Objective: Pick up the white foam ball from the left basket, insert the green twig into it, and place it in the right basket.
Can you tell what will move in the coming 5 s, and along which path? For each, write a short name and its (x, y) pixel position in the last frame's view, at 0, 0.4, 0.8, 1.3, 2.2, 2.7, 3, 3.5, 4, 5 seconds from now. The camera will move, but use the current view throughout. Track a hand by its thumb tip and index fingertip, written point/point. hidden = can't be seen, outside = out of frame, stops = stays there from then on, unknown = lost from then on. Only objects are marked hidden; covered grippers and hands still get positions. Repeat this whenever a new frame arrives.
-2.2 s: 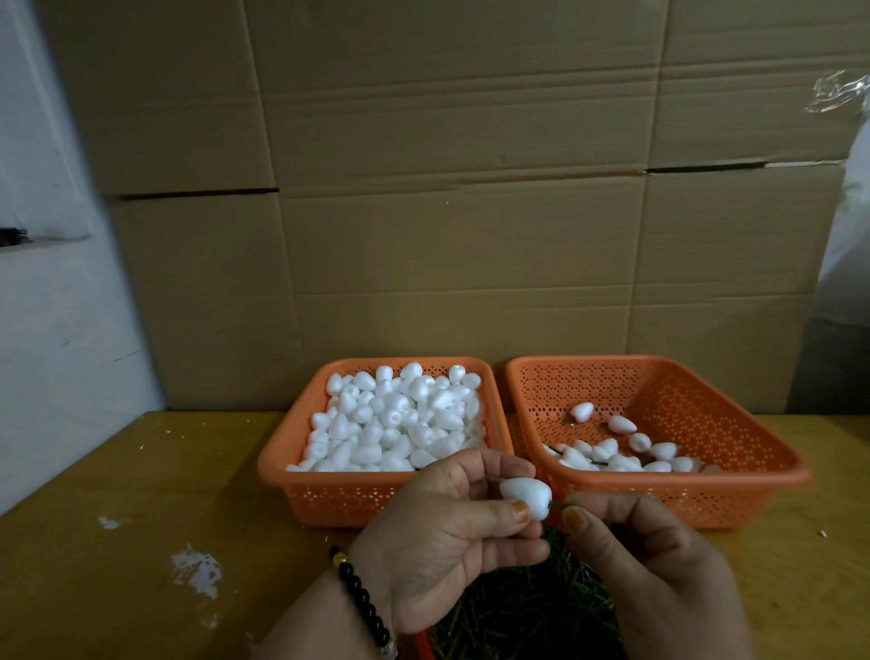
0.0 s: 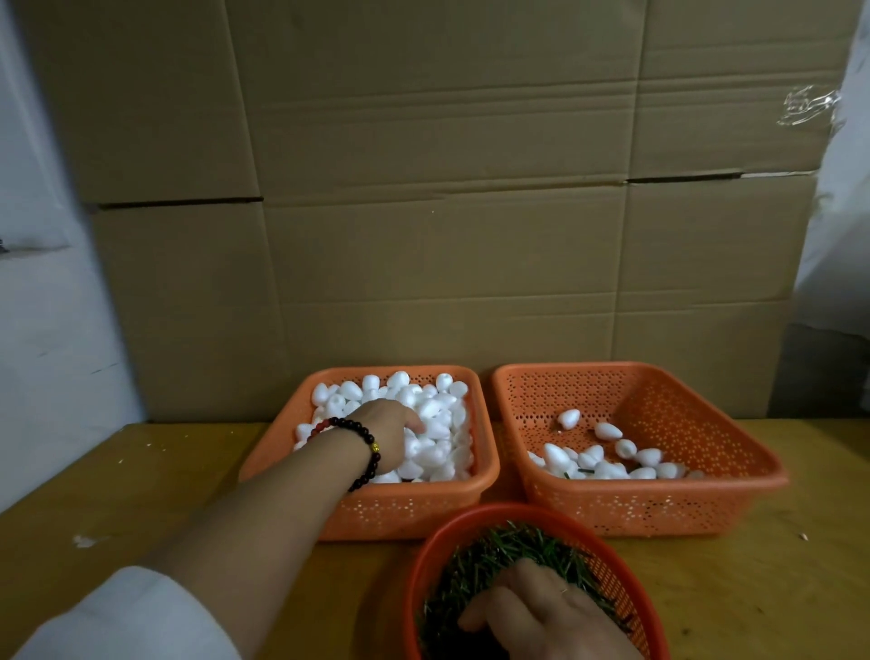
white foam ball: hidden hidden (430, 413) (450, 422) (471, 440) (484, 451) (482, 450) (481, 449) (481, 445) (475, 427)
left hand: (398, 442)/(427, 428) (404, 427)/(417, 419) (440, 421)/(431, 407) (451, 436)/(460, 400) unknown
right hand: outside/(453, 650) outside/(420, 597) outside/(427, 610) outside/(428, 633) unknown

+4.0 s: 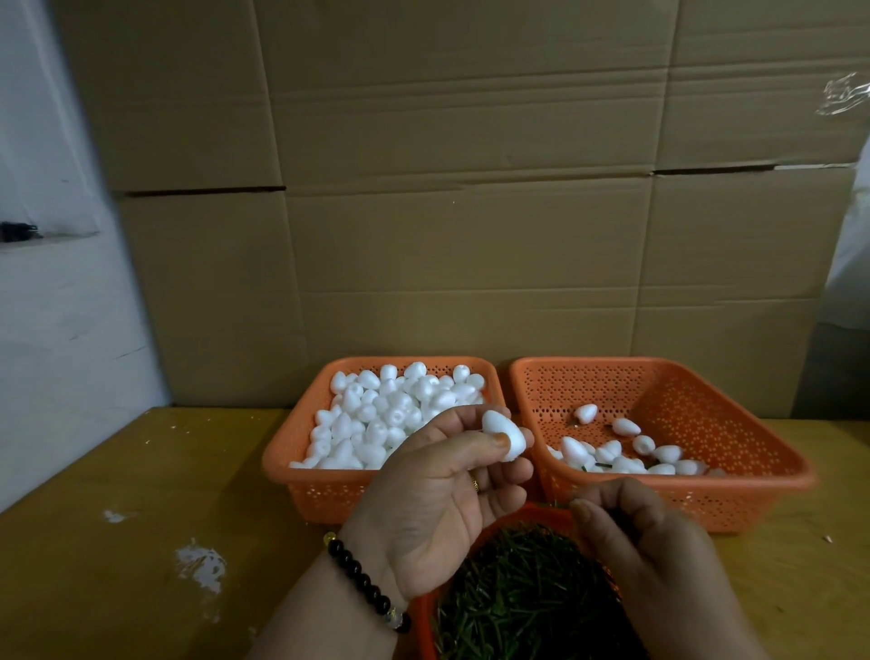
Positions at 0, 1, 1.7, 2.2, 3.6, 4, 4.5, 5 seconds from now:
white foam ball: (504, 434) (497, 416) (520, 452) (532, 462) (551, 475) (553, 476) (555, 477) (552, 469)
green twig: (565, 505) (568, 506) (592, 461) (577, 472) (584, 485) (586, 486) (586, 485) (589, 470)
left hand: (515, 453)/(521, 418) (499, 425)/(520, 405) (541, 477)/(539, 436) (552, 488)/(552, 451) (573, 503)/(568, 463) (580, 502)/(570, 464) (576, 493)/(576, 469) (564, 481)/(575, 461)
right hand: (569, 519)/(568, 531) (569, 512)/(571, 534) (618, 495)/(600, 465) (593, 494)/(588, 479) (583, 508)/(584, 497) (585, 508)/(586, 497) (585, 506)/(586, 492) (585, 503)/(585, 462)

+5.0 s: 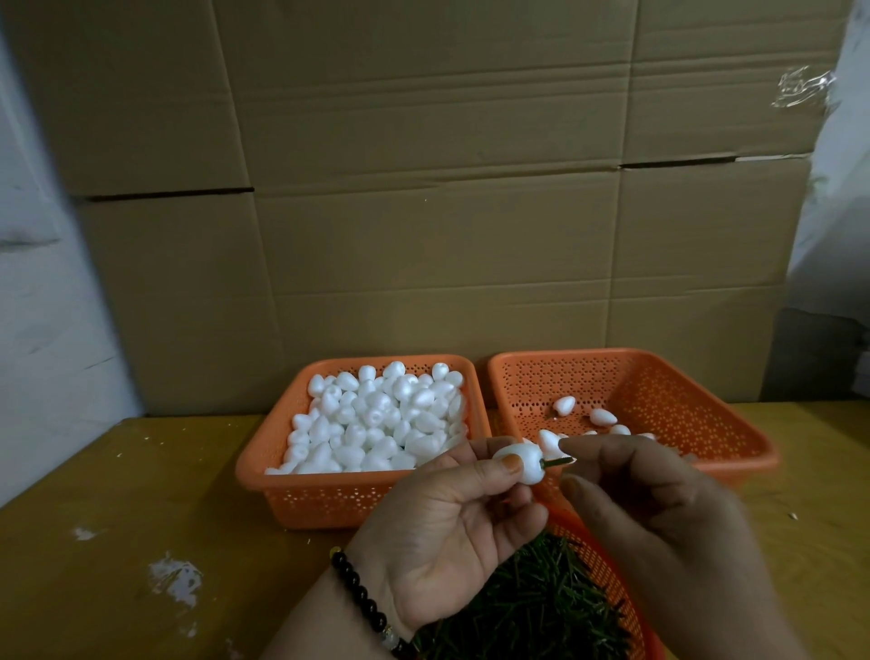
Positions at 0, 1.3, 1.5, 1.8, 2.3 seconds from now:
white foam ball: (521, 463) (524, 470) (524, 470) (516, 467) (500, 456)
left hand: (532, 475)/(542, 454) (539, 483)/(545, 459) (543, 484)/(548, 464) (541, 483)/(543, 453) (522, 482)/(513, 441)
right hand: (554, 495)/(552, 454) (568, 493)/(554, 480) (568, 497)/(552, 481) (548, 503)/(555, 471) (547, 509)/(554, 466)

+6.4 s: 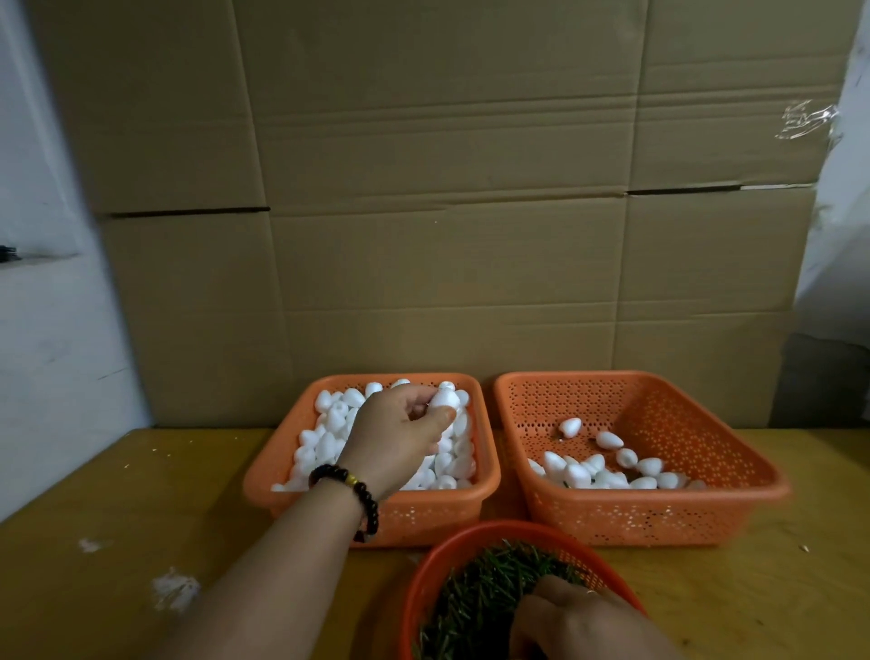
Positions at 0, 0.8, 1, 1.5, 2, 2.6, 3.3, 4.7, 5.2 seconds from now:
white foam ball: hidden (473, 468) (463, 465) (465, 466) (486, 466) (496, 489) (504, 477) (509, 500) (515, 508)

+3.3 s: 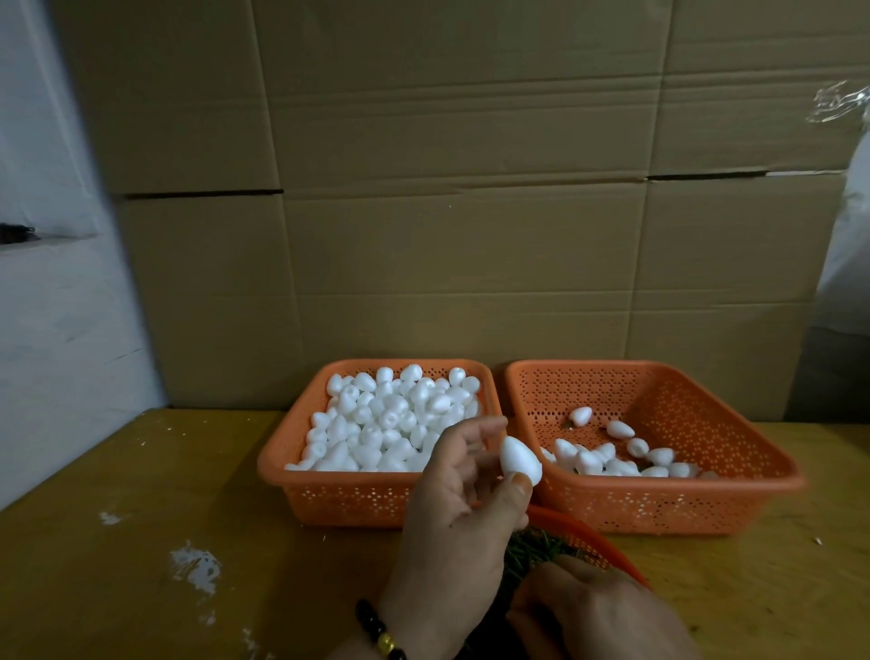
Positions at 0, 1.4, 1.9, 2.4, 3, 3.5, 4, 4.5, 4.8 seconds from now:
white foam ball: (519, 460) (523, 483) (529, 491) (529, 491) (533, 493) (531, 493) (511, 474) (515, 459) (514, 444)
green twig: hidden (557, 492) (558, 499) (558, 502) (560, 502) (560, 503) (544, 487) (531, 490) (531, 481)
left hand: (534, 476)/(528, 424) (538, 506)/(546, 467) (543, 509)/(552, 477) (544, 509)/(550, 479) (545, 511)/(551, 475) (545, 511)/(547, 474) (526, 491)/(526, 460) (522, 476)/(526, 439) (514, 463)/(533, 420)
right hand: outside (570, 514)/(567, 504) (568, 531)/(559, 502) (559, 521)/(556, 508) (563, 518)/(556, 510) (563, 516)/(555, 508) (553, 536)/(565, 469) (545, 550)/(551, 492) (546, 558)/(552, 510)

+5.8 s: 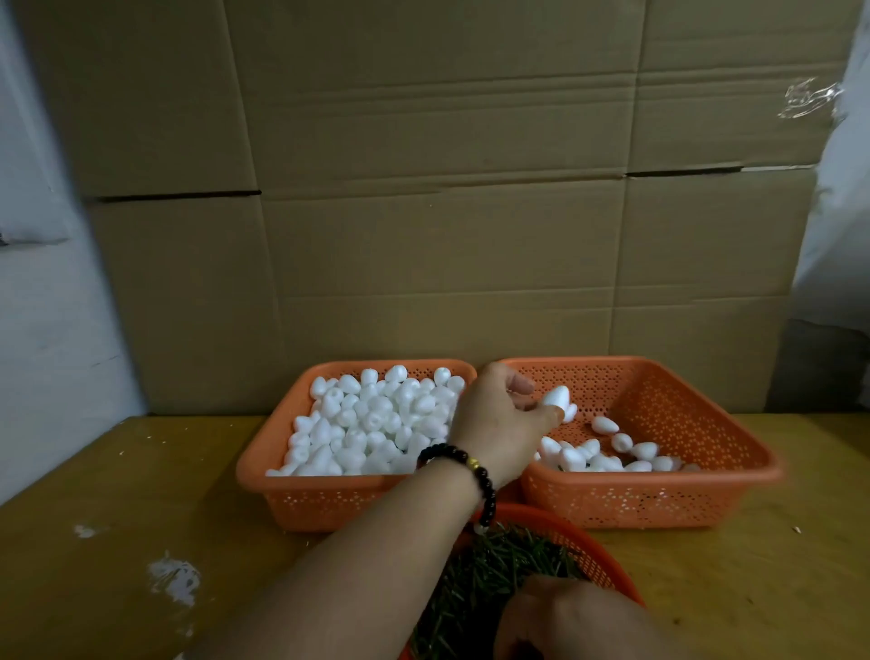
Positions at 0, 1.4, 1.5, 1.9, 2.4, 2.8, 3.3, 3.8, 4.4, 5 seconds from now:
white foam ball: hidden hidden hidden hidden hidden (457, 436) (454, 424) (459, 421) (467, 450) (478, 447)

